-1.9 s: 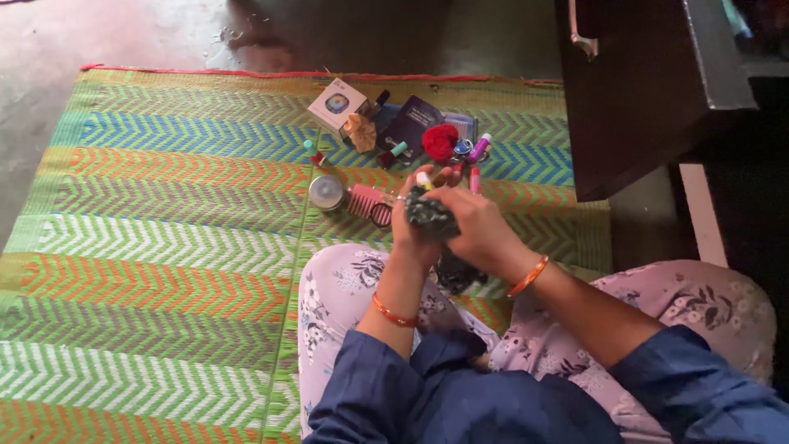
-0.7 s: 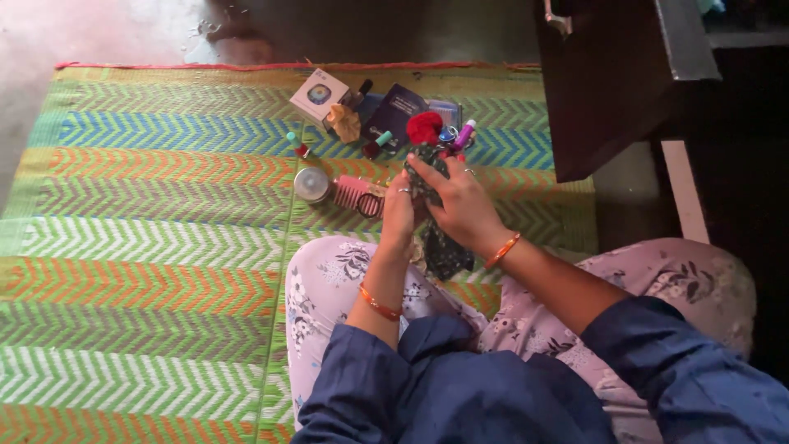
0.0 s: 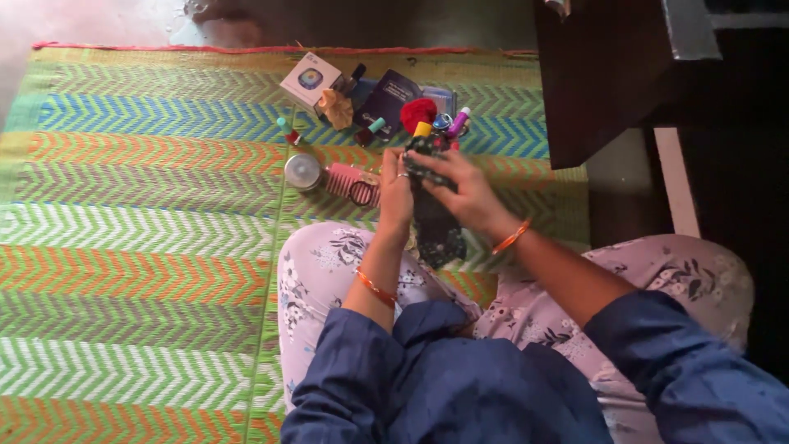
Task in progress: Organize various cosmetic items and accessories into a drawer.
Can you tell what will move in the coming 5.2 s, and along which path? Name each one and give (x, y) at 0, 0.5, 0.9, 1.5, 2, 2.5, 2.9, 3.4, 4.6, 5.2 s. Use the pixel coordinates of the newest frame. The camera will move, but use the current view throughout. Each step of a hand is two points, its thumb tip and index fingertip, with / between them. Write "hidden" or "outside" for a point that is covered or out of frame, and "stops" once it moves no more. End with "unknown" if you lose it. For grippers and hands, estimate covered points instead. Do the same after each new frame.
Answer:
yellow tube with white cap: (422, 132) (432, 165) (443, 169) (425, 171) (432, 172) (418, 168) (434, 145) (441, 162) (448, 168) (449, 172)
dark green dotted cloth: (435, 207) (445, 207) (456, 207) (443, 192) (463, 195) (460, 203) (444, 208) (456, 191) (456, 202) (461, 193)
left hand: (402, 156)/(412, 157) (424, 157)/(430, 158) (426, 158)/(440, 161) (412, 162)/(426, 172) (419, 169)/(435, 176) (402, 164)/(413, 188) (404, 158)/(427, 166) (427, 154)/(437, 183) (428, 161)/(439, 190) (434, 159)/(451, 174)
right hand: (424, 184)/(413, 154) (443, 162)/(447, 147) (458, 140)/(445, 146) (440, 163)/(444, 131) (462, 175)/(467, 134) (453, 165)/(454, 128) (441, 193)/(429, 163) (464, 144)/(453, 119) (459, 149)/(464, 131) (464, 133)/(463, 123)

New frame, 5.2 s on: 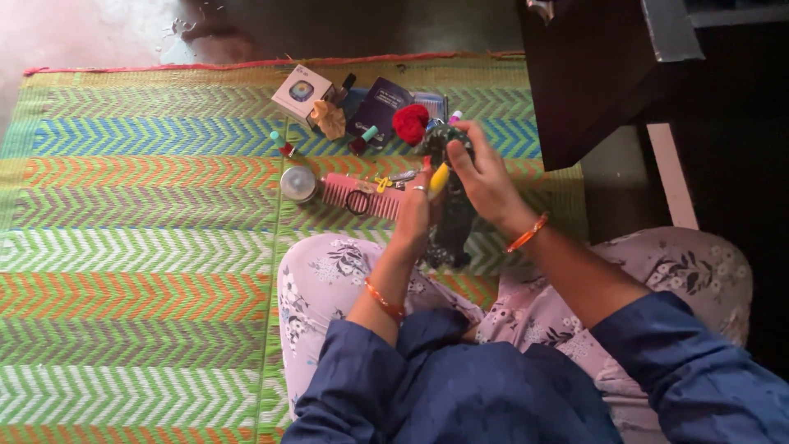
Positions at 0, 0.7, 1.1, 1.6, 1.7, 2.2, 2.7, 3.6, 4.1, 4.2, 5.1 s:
yellow tube with white cap: (439, 180) (444, 182) (417, 160) (430, 173) (427, 170) (429, 165) (443, 194) (439, 185) (411, 186) (411, 179) (436, 188)
dark green dotted cloth: (451, 203) (462, 219) (449, 204) (450, 210) (462, 199) (452, 226) (467, 223) (458, 220) (448, 218) (435, 230) (412, 209)
left hand: (424, 167)/(442, 182) (423, 165)/(425, 190) (408, 168)/(412, 191) (417, 182)/(424, 191) (418, 180)/(421, 197) (405, 171)/(420, 182) (422, 176)/(425, 200) (422, 171)/(436, 181) (384, 176)/(415, 164) (373, 181)/(412, 166) (378, 172)/(447, 174)
right hand: (452, 144)/(450, 132) (461, 140)/(436, 160) (444, 153)/(452, 141) (448, 148)/(463, 130) (461, 142)/(479, 127) (439, 209)/(448, 195) (458, 159)/(468, 186) (450, 159)/(459, 174) (435, 175)/(450, 157) (414, 211)/(418, 197) (419, 228)/(415, 219)

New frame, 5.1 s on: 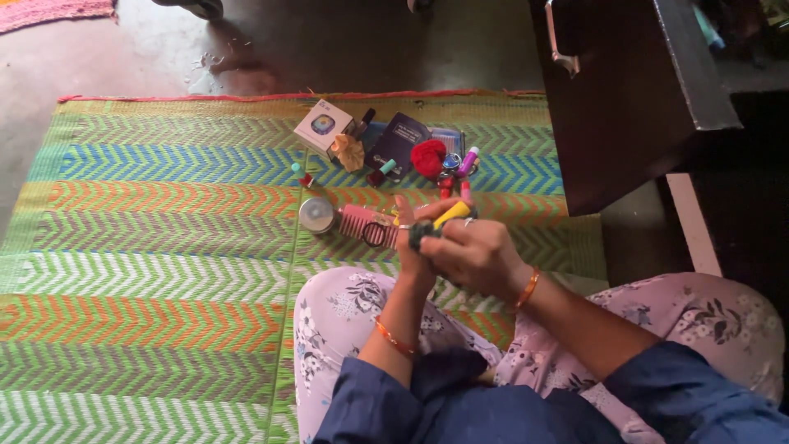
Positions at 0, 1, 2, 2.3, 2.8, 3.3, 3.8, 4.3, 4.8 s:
yellow tube with white cap: (450, 216) (437, 195) (438, 200) (438, 223) (436, 227) (434, 230) (443, 242) (664, 102) outside
dark green dotted cloth: (427, 237) (461, 262) (457, 267) (461, 260) (451, 247) (461, 257) (502, 257) outside outside
left hand: (393, 199)/(461, 202) (428, 201)/(440, 180) (423, 195)/(444, 186) (432, 204)/(449, 198) (411, 194)/(428, 192) (424, 205)/(432, 205) (440, 200)/(448, 198) (732, 46)/(700, 49) outside
right hand: (433, 256)/(429, 247) (440, 219)/(448, 204) (441, 237)/(449, 228) (446, 207)/(457, 203) (430, 238)/(440, 211) (452, 196)/(453, 199) (483, 201)/(484, 196) outside outside

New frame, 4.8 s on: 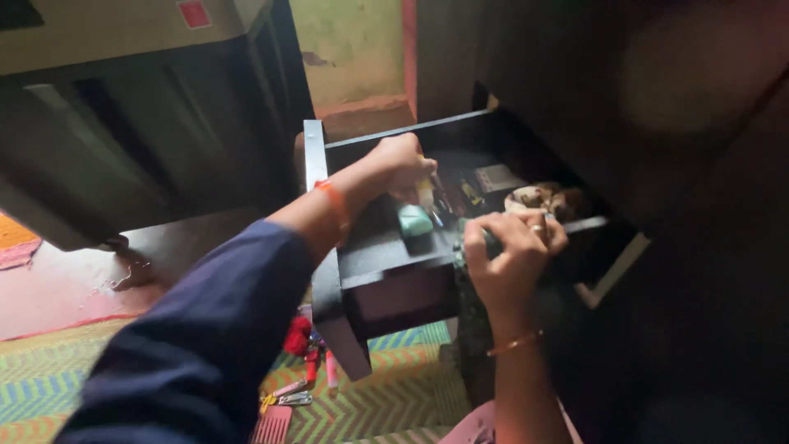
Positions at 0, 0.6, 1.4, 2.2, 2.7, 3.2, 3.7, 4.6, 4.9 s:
yellow tube with white cap: (425, 196) (435, 201) (440, 216) stops
dark green dotted cloth: (473, 302) (473, 274) (455, 297) (348, 432) (338, 428) (341, 420) (342, 426) (322, 426) (343, 410)
pink lip balm tube: (330, 368) (330, 368) (330, 368) (330, 368) (328, 375) (326, 383) (323, 391) (319, 372) (328, 359)
left hand: (437, 164)/(426, 172) (440, 186)/(428, 184) unknown
right hand: (467, 225)/(471, 227) (489, 220)/(491, 228) (484, 261)/(491, 257) (335, 378)/(349, 368) (326, 387)/(322, 355) (334, 365)/(336, 351) (331, 369)/(327, 361) (304, 353)/(316, 345) (339, 332)/(342, 338)

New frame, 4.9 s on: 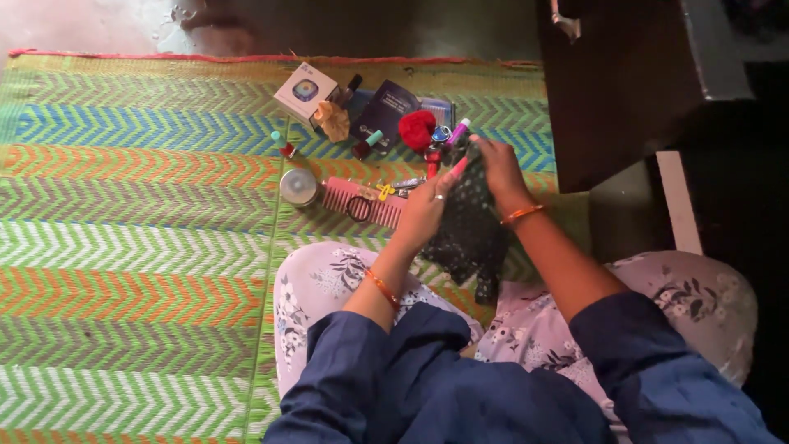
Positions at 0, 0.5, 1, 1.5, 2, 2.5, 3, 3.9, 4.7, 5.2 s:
dark green dotted cloth: (467, 222) (466, 232) (453, 234) (460, 223) (457, 231) (458, 232) (455, 239) (453, 234) (453, 260) (464, 257)
pink lip balm tube: (457, 169) (452, 159) (410, 159) (426, 174) (424, 156) (445, 184) (434, 181) (414, 175) (398, 200) hidden
left hand: (448, 177)/(450, 186) (442, 179)/(445, 188) (420, 166)/(436, 163) (413, 168)/(427, 164) (403, 160)/(421, 151) (445, 181)/(448, 173) (424, 166)/(424, 163) (401, 154)/(416, 172) (388, 178)/(397, 193) (418, 194)/(428, 197)
right hand: (475, 140)/(470, 148) (466, 155)/(456, 158) (435, 177)/(438, 163) (451, 156)/(454, 136) (429, 205)/(419, 190) (456, 158)/(463, 159) (433, 189)/(442, 180) (408, 196)/(420, 184) (411, 231)/(417, 202) (435, 202)/(440, 184)

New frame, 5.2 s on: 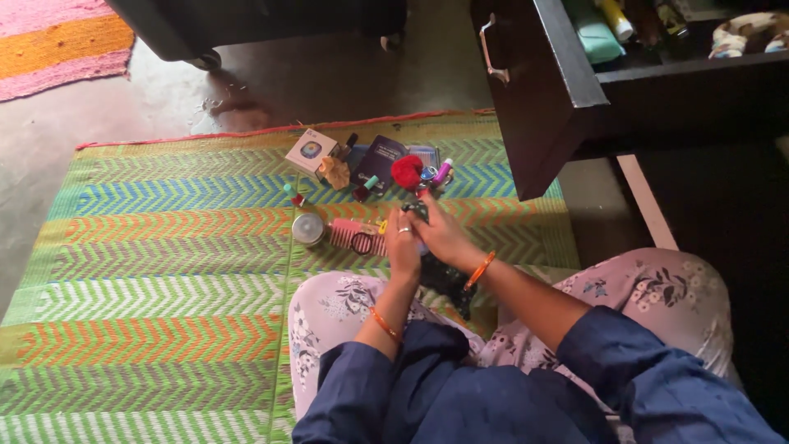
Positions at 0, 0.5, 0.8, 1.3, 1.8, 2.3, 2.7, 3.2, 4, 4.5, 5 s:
dark green dotted cloth: (440, 263) (417, 255) (429, 265) (456, 270) (594, 180) (729, 112) (698, 107) (717, 87) (634, 135) (437, 272) (438, 263)
pink lip balm tube: hidden hidden hidden (395, 217) (610, 91) outside (602, 17) (615, 9) (637, 11) (637, 11) hidden
left hand: (400, 213)/(410, 216) (372, 212)/(389, 216) (412, 219)/(422, 214) (387, 202)/(400, 197) (617, 100)/(613, 73) outside (606, 18)/(602, 14) (628, 15)/(622, 22) (493, 50)/(512, 13) (356, 200)/(346, 190) (368, 202)/(356, 190)
right hand: (409, 215)/(416, 201) (389, 249)/(394, 222) (397, 232)/(411, 212) (422, 235)/(410, 200) (626, 77)/(667, 55) outside (778, 19)/outside outside (655, 74)/(678, 53) (421, 214)/(426, 209) (424, 209)/(433, 205)

